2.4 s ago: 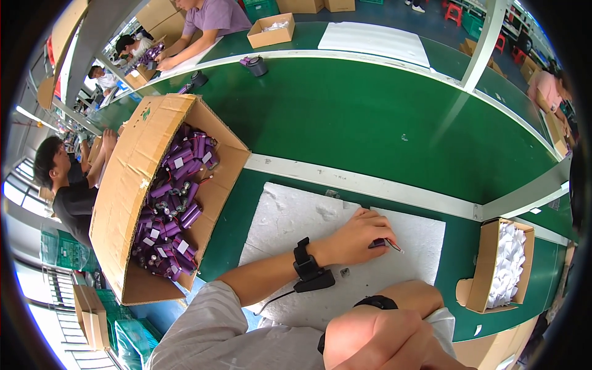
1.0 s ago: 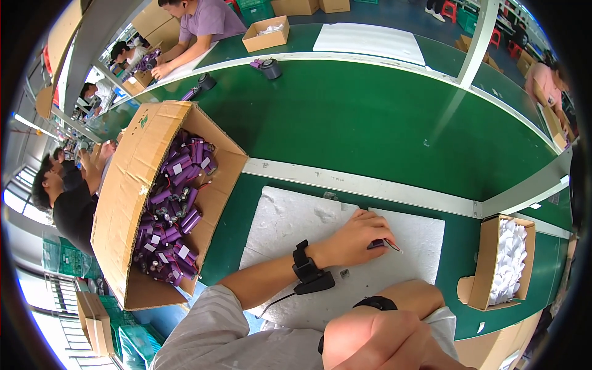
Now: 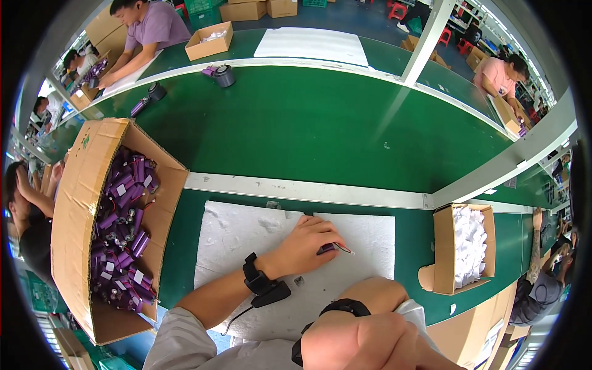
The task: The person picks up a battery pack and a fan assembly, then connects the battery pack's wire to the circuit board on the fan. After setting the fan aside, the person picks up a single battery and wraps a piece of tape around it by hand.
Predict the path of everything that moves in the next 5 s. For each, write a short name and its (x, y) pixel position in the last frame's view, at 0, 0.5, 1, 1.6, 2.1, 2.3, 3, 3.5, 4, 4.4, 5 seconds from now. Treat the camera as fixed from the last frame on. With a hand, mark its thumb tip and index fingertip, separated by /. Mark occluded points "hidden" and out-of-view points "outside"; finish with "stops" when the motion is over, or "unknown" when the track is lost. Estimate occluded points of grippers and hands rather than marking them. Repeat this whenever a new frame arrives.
left hand: (334, 253)/(340, 248) (334, 253)/(341, 248) (335, 253)/(342, 248) (336, 253)/(340, 248) (337, 248)/(341, 245) (340, 247)/(341, 244) (339, 246)/(342, 242) (335, 243)/(340, 239) (333, 237)/(339, 234) stops

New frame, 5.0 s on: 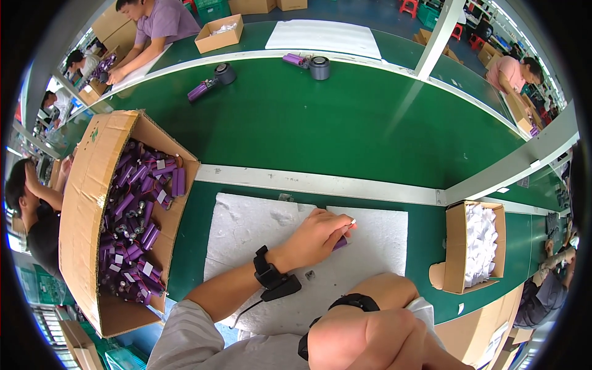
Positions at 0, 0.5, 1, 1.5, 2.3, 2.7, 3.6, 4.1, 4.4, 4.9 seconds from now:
purple battery pack with wire: (339, 242) (340, 242) (340, 242) (340, 243) (340, 243) (341, 242) (317, 223) (253, 210) (221, 202) (221, 202)
left hand: (343, 229)/(350, 227) (346, 230)/(351, 230) (346, 230)/(349, 232) (346, 230)/(350, 233) (346, 234)/(352, 231) (346, 234)/(354, 230) (322, 206)/(332, 201) (232, 184)/(237, 176) (317, 215)/(320, 184) (387, 207)/(396, 207)

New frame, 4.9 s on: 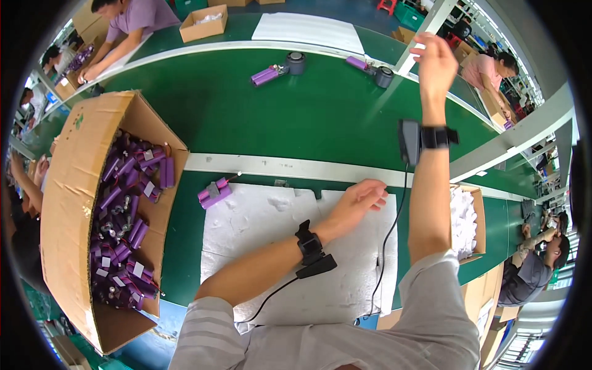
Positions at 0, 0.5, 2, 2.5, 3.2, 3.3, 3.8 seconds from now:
black handheld fan assembly with purple battery: (372, 71) (382, 74) (397, 78) (350, 217) (338, 223) stops
left hand: (379, 192)/(386, 192) (378, 185)/(384, 192) (365, 164)/(369, 167) (335, 244)/(343, 197) (321, 231)/(329, 213) (321, 230)/(329, 213) (324, 227)/(330, 216)
right hand: (427, 35)/(420, 32) (383, 78)/(392, 68) (404, 69)/(419, 62) (382, 175)/(357, 176) (351, 205)/(366, 181) (344, 226)/(349, 210) (338, 228)/(342, 222)

